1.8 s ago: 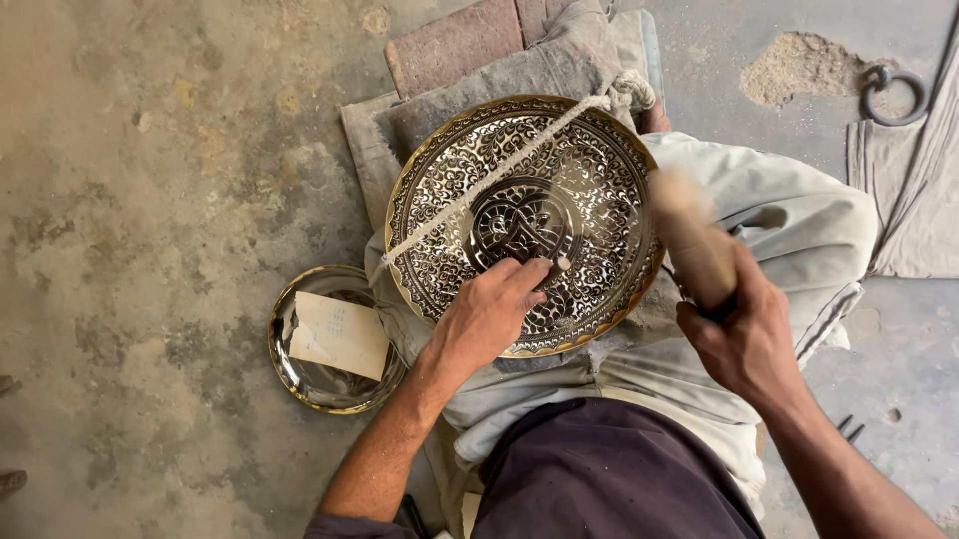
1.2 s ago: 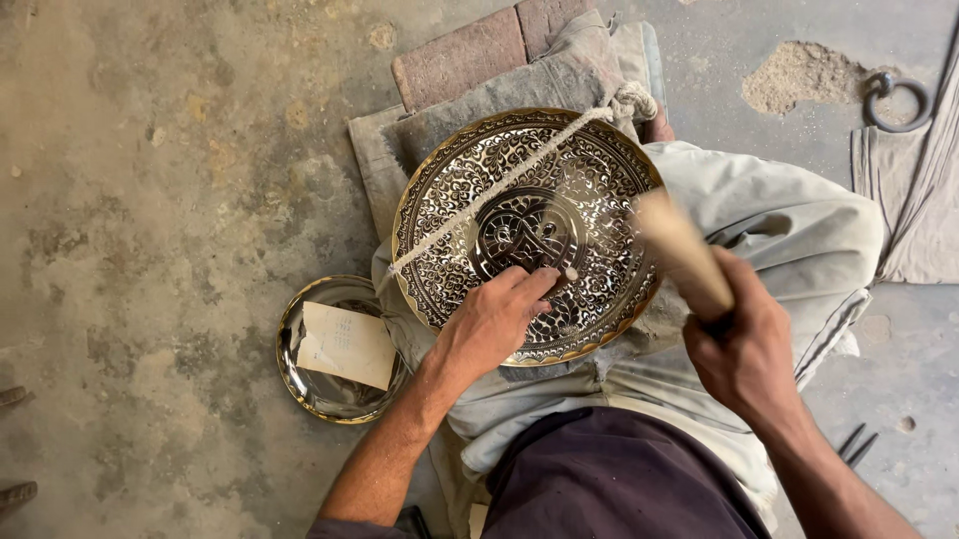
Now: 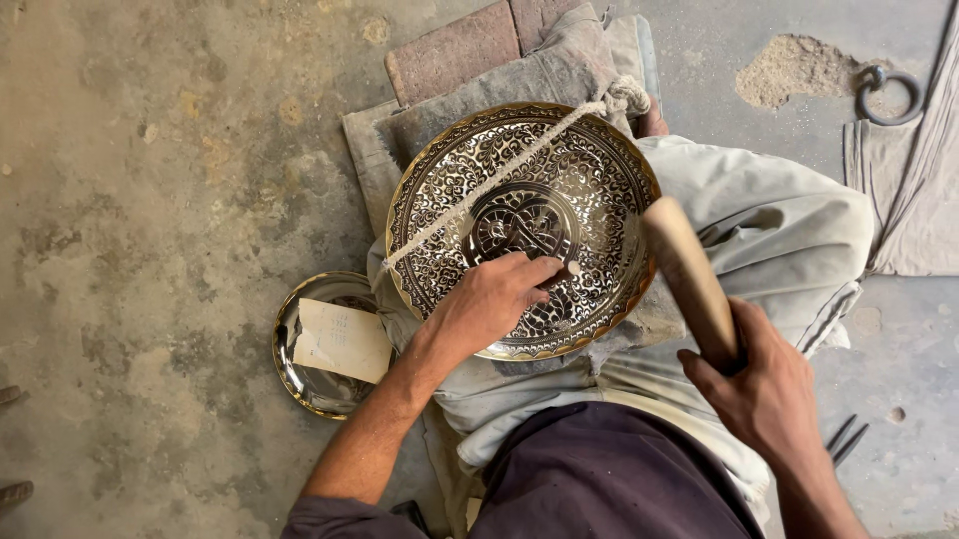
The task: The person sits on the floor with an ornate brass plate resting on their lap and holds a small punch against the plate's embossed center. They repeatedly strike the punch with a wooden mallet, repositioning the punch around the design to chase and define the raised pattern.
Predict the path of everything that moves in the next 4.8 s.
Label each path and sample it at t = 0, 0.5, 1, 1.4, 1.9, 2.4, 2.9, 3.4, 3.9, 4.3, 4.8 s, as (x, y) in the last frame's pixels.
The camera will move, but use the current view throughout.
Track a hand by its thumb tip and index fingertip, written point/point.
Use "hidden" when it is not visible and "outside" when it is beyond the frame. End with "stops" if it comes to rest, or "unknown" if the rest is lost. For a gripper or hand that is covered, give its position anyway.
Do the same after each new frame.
long wooden mallet stick: (700, 299) (675, 257) (597, 236) (669, 219) (645, 229) (577, 247) (672, 245) (710, 267) (728, 294) (738, 305) (721, 291)
small metal punch: (566, 271) (481, 285) hidden hidden hidden hidden hidden (553, 262) (571, 263) (580, 277) (592, 272)
left hand: (548, 296)/(558, 264) (510, 292)/(490, 276) (505, 292)/(494, 290) (503, 293)/(491, 291) (503, 291)/(491, 288) (501, 292)/(493, 290) (502, 288)/(487, 282) (540, 282)/(554, 250) (549, 275)/(574, 253) (558, 284)/(588, 262) (569, 287)/(594, 261)
right hand: (687, 357)/(720, 309) (687, 301)/(707, 243) (588, 248)/(531, 196) (580, 250)/(525, 202) (581, 253)/(534, 205) (586, 248)/(544, 208) (594, 255)/(566, 206) (709, 324)/(748, 281) (719, 347)/(748, 308) (740, 335)/(764, 294) (707, 334)/(738, 295)

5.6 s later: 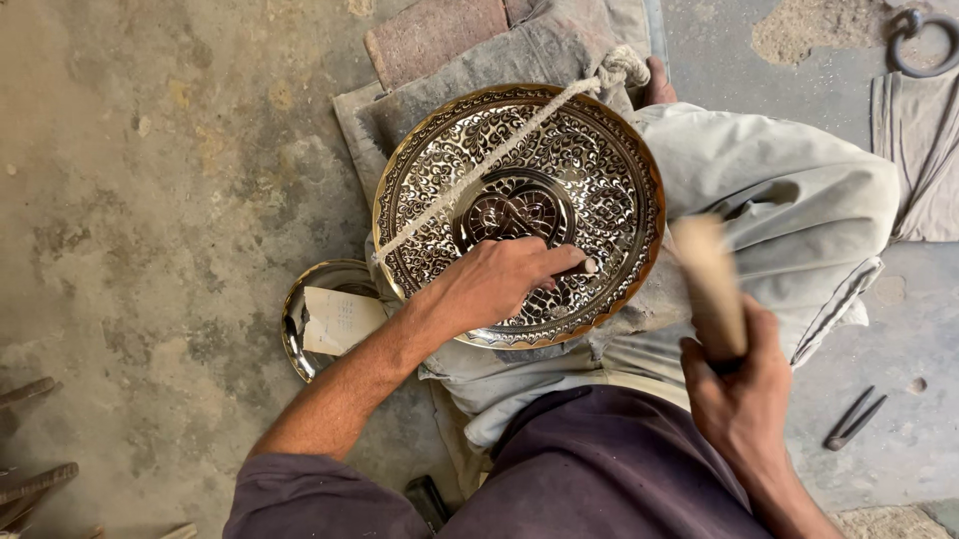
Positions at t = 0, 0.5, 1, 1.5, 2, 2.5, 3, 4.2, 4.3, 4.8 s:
long wooden mallet stick: (715, 296) (739, 298) (713, 297) (779, 279) (699, 309) (740, 239) (684, 291) (776, 153) (740, 139) (650, 95)
small metal punch: (581, 266) (582, 268) (583, 268) (587, 259) (581, 254) (534, 255) (535, 258) (496, 223) (496, 231) (506, 235)
left hand: (537, 275)/(579, 258) (531, 276)/(579, 258) (522, 270)/(581, 255) (529, 269)/(582, 252) (534, 264)/(574, 247) (506, 268)/(535, 243) (507, 264)/(540, 243) (527, 226)/(506, 220) (528, 230)/(504, 222) (527, 231)/(509, 230)
right hand: (694, 343)/(727, 304) (687, 345)/(723, 308) (685, 348)/(724, 316) (703, 330)/(750, 293) (704, 344)/(718, 294) (677, 308)/(713, 253) (688, 309)/(688, 254) (775, 215)/(806, 154) (759, 150)/(759, 113) (559, 165)/(505, 122)

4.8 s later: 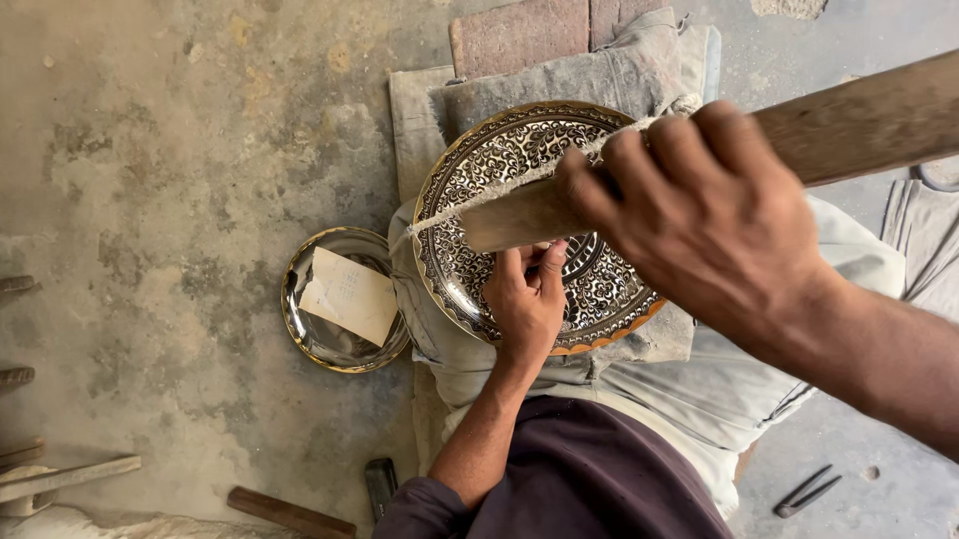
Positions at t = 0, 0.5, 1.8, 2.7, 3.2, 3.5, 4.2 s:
long wooden mallet stick: (719, 154) (724, 173) (748, 237) (755, 250) (767, 253) (764, 224) (675, 214)
small metal punch: (541, 246) (537, 243) (548, 245) (546, 247) (537, 240) (520, 244) hidden
left hand: (562, 246)/(544, 241) (566, 246)/(550, 249) (567, 248)/(552, 249) (566, 251)/(552, 249) (559, 250)/(545, 240) (549, 246)/(529, 238) (548, 255)/(530, 256)
right hand: (622, 194)/(586, 146) (656, 195)/(609, 142) (679, 233)/(654, 165) (702, 259)/(687, 188) (729, 251)/(708, 197) (712, 217)/(697, 166) (600, 230)/(572, 181)

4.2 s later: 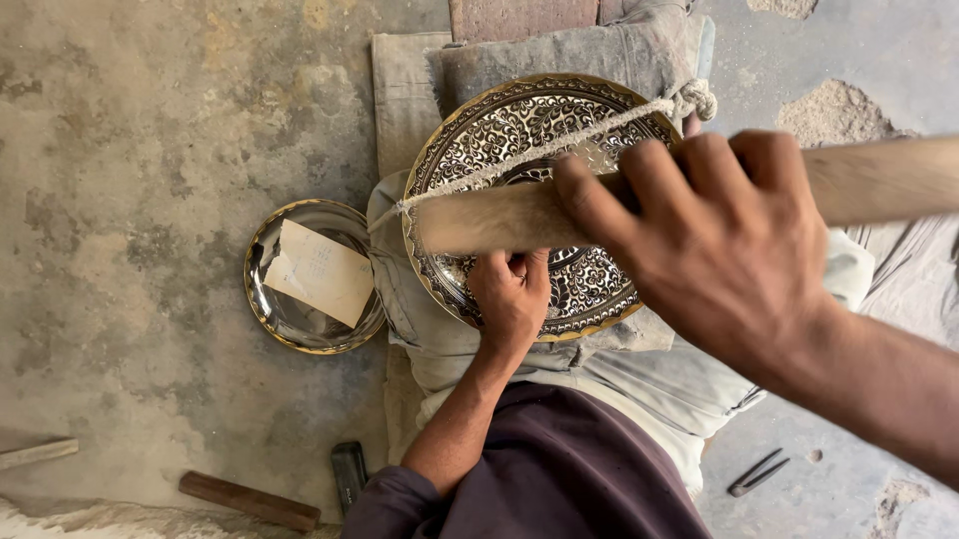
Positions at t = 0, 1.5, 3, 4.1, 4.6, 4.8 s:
long wooden mallet stick: (697, 199) (617, 170) (619, 158) (712, 184) (663, 162) (667, 132)
left hand: (545, 238)/(525, 239) (548, 235)/(530, 233) (551, 239)/(535, 239) (557, 237)/(537, 237) (558, 239)/(541, 233) (560, 240)/(543, 225)
right hand: (615, 213)/(590, 159) (645, 176)/(594, 132) (659, 188)/(624, 126) (688, 184)/(654, 129) (714, 181)/(669, 139) (703, 185)/(677, 134)

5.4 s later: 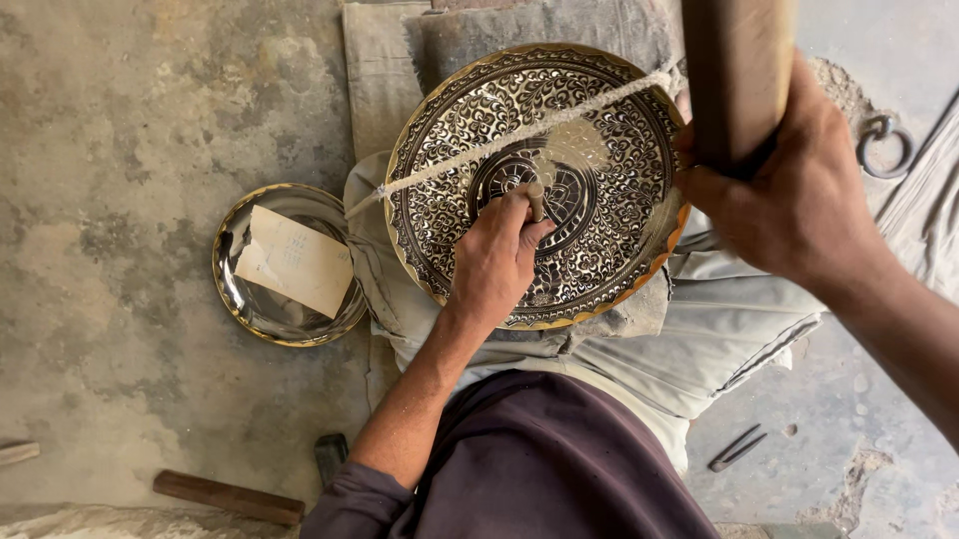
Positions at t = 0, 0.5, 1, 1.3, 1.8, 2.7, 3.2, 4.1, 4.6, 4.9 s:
long wooden mallet stick: (737, 82) (705, 130) (708, 136) (761, 178) (783, 123) (804, 150) (748, 278) (745, 261) (743, 152) (720, 138)
small metal punch: (536, 201) (543, 197) (552, 199) (551, 208) (565, 199) (572, 202) (574, 207) (451, 208) (490, 189) (486, 195)
left hand: (551, 221)/(539, 195) (552, 222)/(546, 183) (553, 225)/(554, 181) (548, 220)/(556, 179) (545, 225)/(559, 191) (546, 227)/(562, 194) (539, 227)/(566, 189) (485, 216)/(464, 196) (508, 203)/(492, 185) (507, 211)/(494, 197)
right hand: (707, 166)/(701, 97) (720, 168)/(733, 92) (736, 172)/(723, 116) (739, 163)/(728, 122) (714, 204)/(731, 151) (711, 223)/(731, 166) (732, 278)/(732, 223) (693, 317)/(742, 254) (732, 163)/(719, 67) (732, 178)/(710, 63)

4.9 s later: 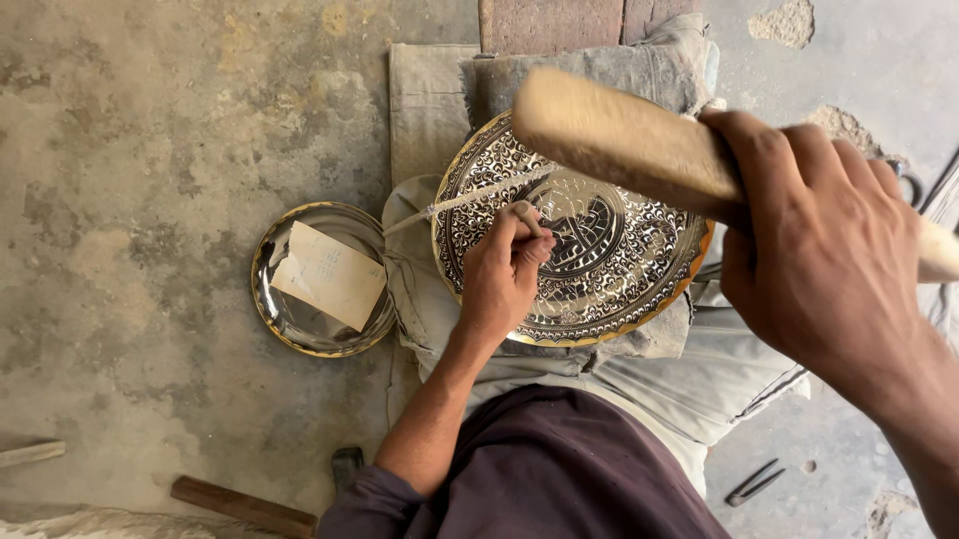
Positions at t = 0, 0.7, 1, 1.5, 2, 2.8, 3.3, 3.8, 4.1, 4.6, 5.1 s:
long wooden mallet stick: (742, 177) (723, 204) (753, 153) (814, 233) (820, 232) (828, 255) (822, 204) (853, 203) (812, 271) (795, 258) (821, 234)
small metal punch: (529, 219) (386, 225) (412, 248) (616, 226) (629, 227) (624, 231) stops
left hand: (547, 233)/(536, 220) (415, 239)/(397, 216) (450, 264)/(432, 237) (624, 252)/(628, 217) (634, 256)/(638, 218) (624, 258)/(636, 220) (624, 256)/(631, 220) (626, 256)/(637, 220) (625, 255)/(638, 220) (616, 260)/(631, 226) (617, 257)/(632, 226)
right hand: (751, 210)/(733, 117) (699, 243)/(736, 218) (710, 214)/(752, 184) (817, 289)/(852, 216) (825, 262)/(853, 203) (807, 255)/(803, 210) (791, 266)/(816, 220) (781, 271)/(818, 225) (797, 264)/(783, 226) (792, 275)/(796, 228) (776, 280)/(810, 235)

